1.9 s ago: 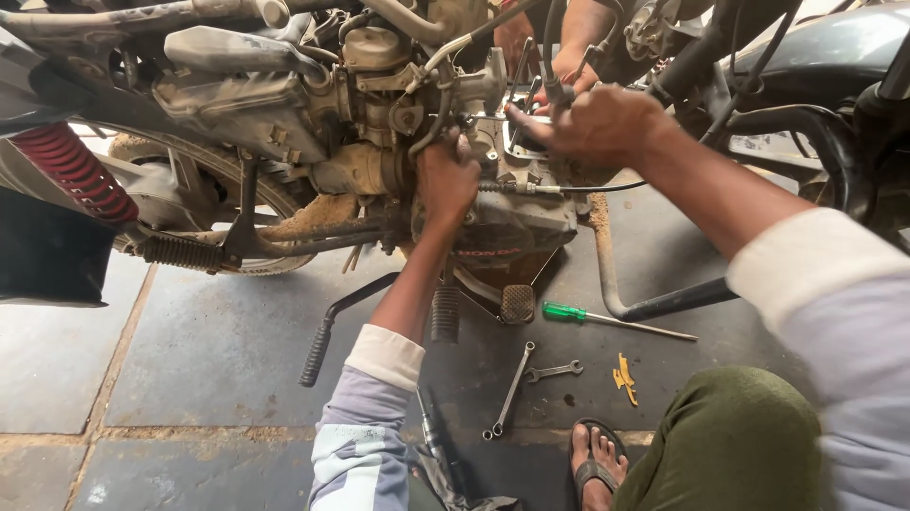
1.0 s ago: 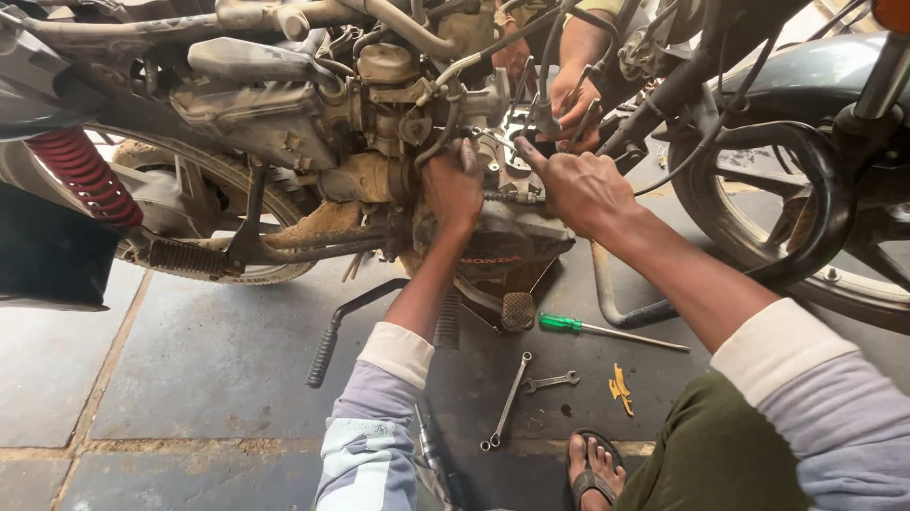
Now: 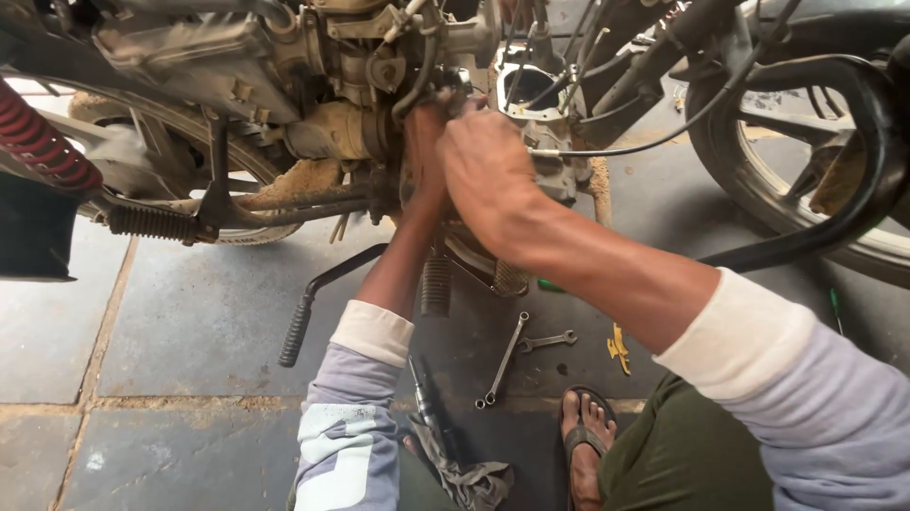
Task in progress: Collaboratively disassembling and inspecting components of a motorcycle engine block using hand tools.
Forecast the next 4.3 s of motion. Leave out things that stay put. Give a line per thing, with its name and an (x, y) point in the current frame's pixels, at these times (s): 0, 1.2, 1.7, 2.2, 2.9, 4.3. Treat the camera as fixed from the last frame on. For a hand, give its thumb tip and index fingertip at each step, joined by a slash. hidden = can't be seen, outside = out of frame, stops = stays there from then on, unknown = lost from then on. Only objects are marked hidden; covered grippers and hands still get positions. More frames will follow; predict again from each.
long silver ring spanner: (468, 102) (481, 90) (484, 99) (488, 94) (474, 85) (499, 84)
left hand: (481, 110)/(467, 114) (463, 99)/(461, 107) (479, 100)/(462, 112) (488, 100)/(461, 112) (468, 100)/(455, 105) (452, 89)/(438, 95)
right hand: (475, 153)/(479, 155) (499, 145)/(504, 139) (521, 147)/(520, 144) (526, 128)/(524, 110) (495, 137)/(497, 130) (531, 154)/(540, 125)

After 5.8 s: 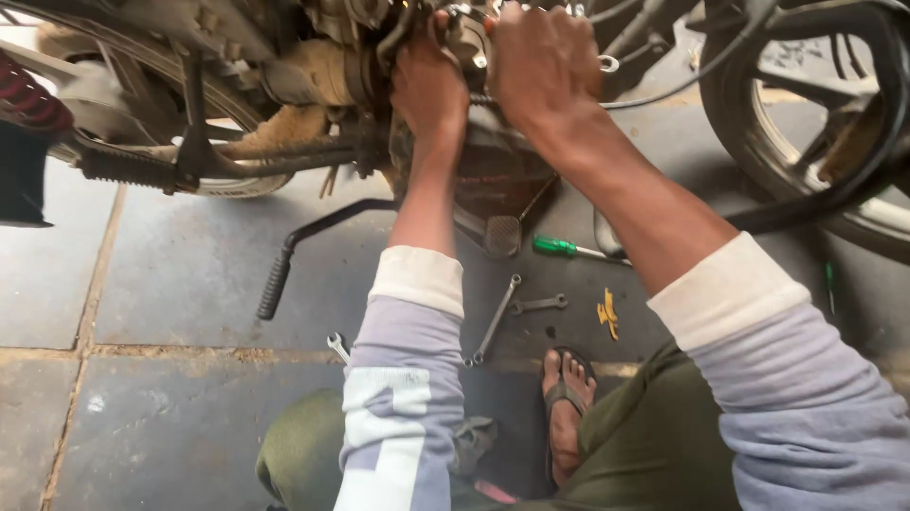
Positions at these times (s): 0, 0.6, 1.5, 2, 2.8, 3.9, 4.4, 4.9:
long silver ring spanner: (529, 34) (515, 25) (502, 37) (504, 45) (476, 49) (539, 109) (689, 342) hidden
left hand: (438, 46)/(425, 19) (428, 36)/(438, 32) (426, 48)/(430, 31) (446, 63)/(448, 22) (451, 43)/(446, 17) (464, 59)/(452, 13) (458, 41)/(458, 11) (454, 31)/(452, 1)
right hand: (498, 32)/(510, 33) (496, 19)/(525, 40) (514, 44)/(528, 55) (521, 53)/(515, 57) (499, 84)/(497, 64) (552, 129)/(540, 97) (698, 357)/(687, 356) (752, 367)/(742, 367)

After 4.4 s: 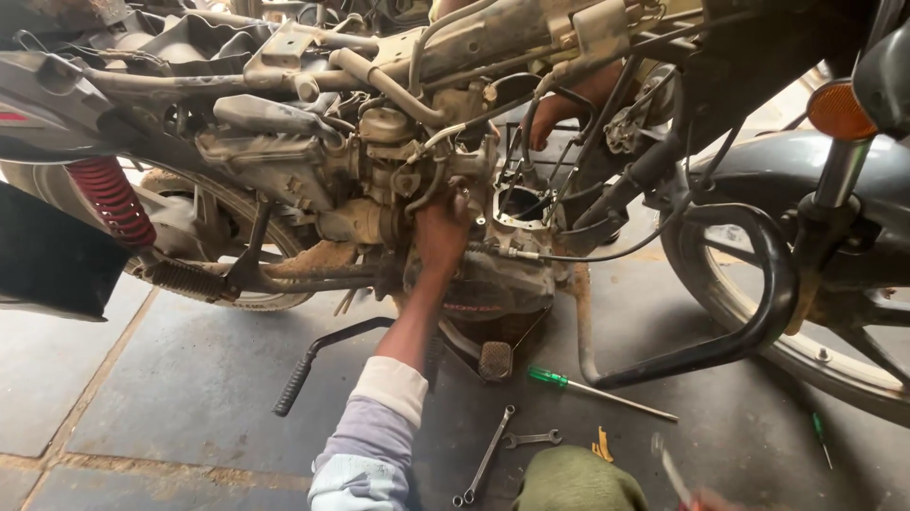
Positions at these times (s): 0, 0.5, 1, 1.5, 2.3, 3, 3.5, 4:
long silver ring spanner: (674, 476) hidden hidden hidden hidden hidden outside hidden
left hand: (462, 201)/(463, 181) (459, 194)/(459, 174) (466, 199)/(458, 188) (466, 198)/(462, 190) (462, 203)/(460, 199) (462, 230)/(456, 235) (429, 202)/(426, 206) (457, 213)/(452, 214)
right hand: (684, 493)/(674, 492) (721, 497)/(714, 498) (473, 206)/(476, 194) (464, 193)/(476, 198) (465, 198)/(471, 193) outside outside unknown

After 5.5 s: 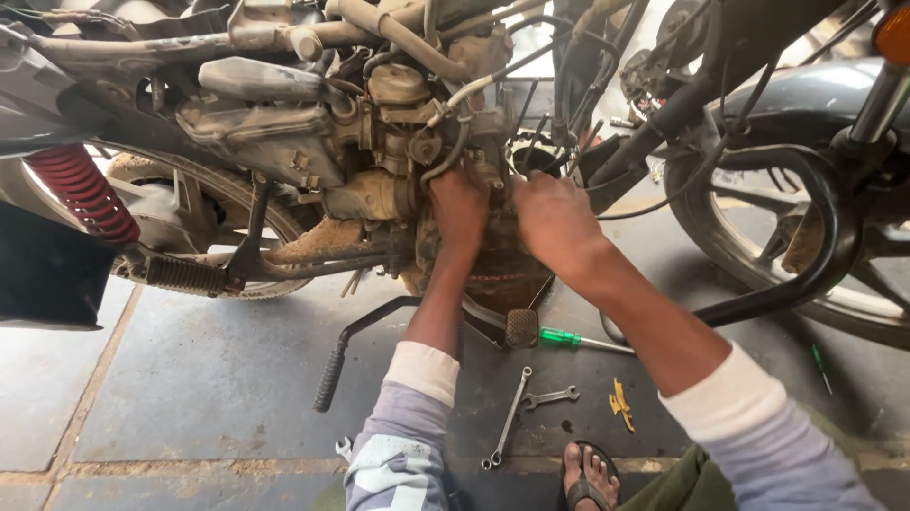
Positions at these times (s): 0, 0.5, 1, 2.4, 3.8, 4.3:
long silver ring spanner: (515, 173) (504, 165) hidden (500, 248) (520, 506) (520, 506)
left hand: (469, 157)/(467, 156) (471, 155)/(471, 154) (488, 167)/(479, 165) (478, 173)/(471, 141) (474, 160)/(467, 149) (472, 165)/(473, 150)
right hand: (525, 212)/(522, 187) (524, 190)/(507, 154) (463, 176)/(464, 174) (566, 290)/(555, 306) (477, 156)/(489, 158) (481, 156)/(490, 155)

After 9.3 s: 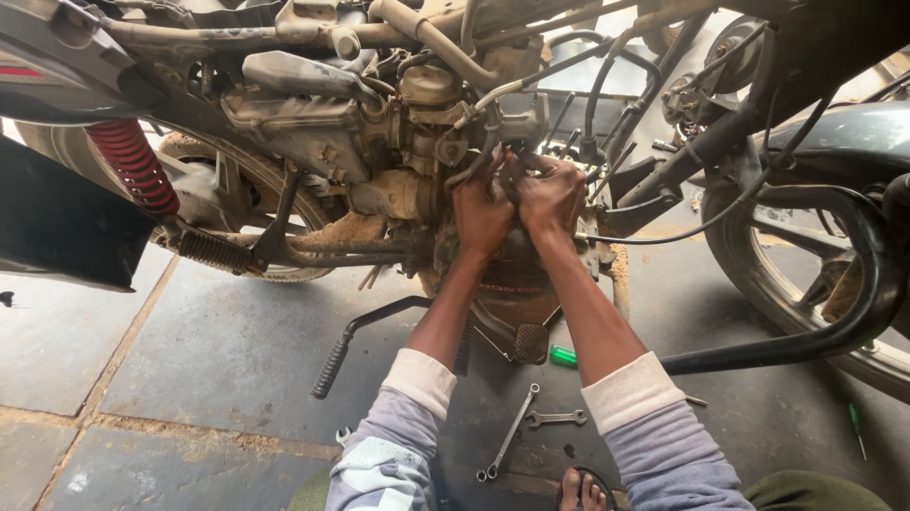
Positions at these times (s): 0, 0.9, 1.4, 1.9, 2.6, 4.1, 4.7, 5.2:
left hand: (503, 182)/(499, 145) (497, 184)/(498, 149) (514, 168)/(505, 149) (495, 170)/(495, 156) (514, 166)/(502, 156) (563, 428)/(555, 414) (568, 372)/(563, 345) (488, 485)/(494, 472)
right hand: (510, 154)/(515, 158) (510, 166)/(517, 157) (532, 179)/(522, 152) (537, 183)/(529, 150) (539, 183)/(528, 152) outside outside outside

